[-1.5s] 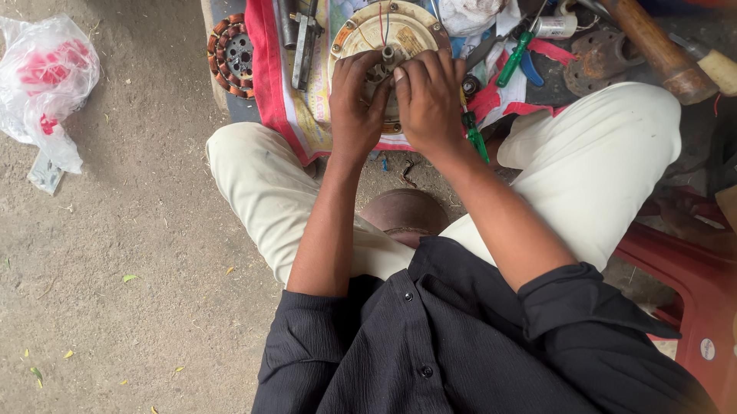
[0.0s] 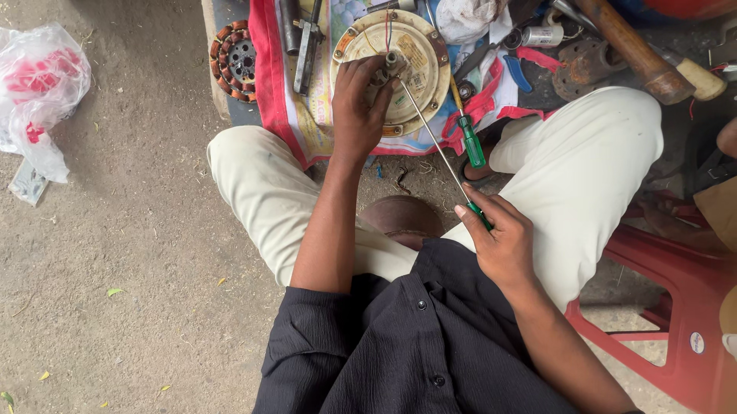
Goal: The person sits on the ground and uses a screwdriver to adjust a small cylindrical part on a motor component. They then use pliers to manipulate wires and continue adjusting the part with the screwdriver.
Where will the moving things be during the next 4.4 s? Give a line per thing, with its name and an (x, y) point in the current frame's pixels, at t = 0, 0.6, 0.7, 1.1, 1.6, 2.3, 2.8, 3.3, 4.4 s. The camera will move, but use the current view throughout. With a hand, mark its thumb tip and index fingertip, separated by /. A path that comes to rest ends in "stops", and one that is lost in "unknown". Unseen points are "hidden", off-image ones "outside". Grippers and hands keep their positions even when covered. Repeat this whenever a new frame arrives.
long green-handled screwdriver: (450, 168) (453, 155) (452, 157) (459, 152) (451, 159) (440, 168) (435, 167) (442, 166) (447, 162)
right hand: (459, 209)/(466, 183) (468, 197)/(475, 177) (472, 194)/(476, 182) (477, 195)/(486, 182) (470, 202)/(476, 189) (463, 206)/(463, 200) (463, 206)/(450, 202) (459, 206)/(461, 200) (468, 202)/(471, 196)

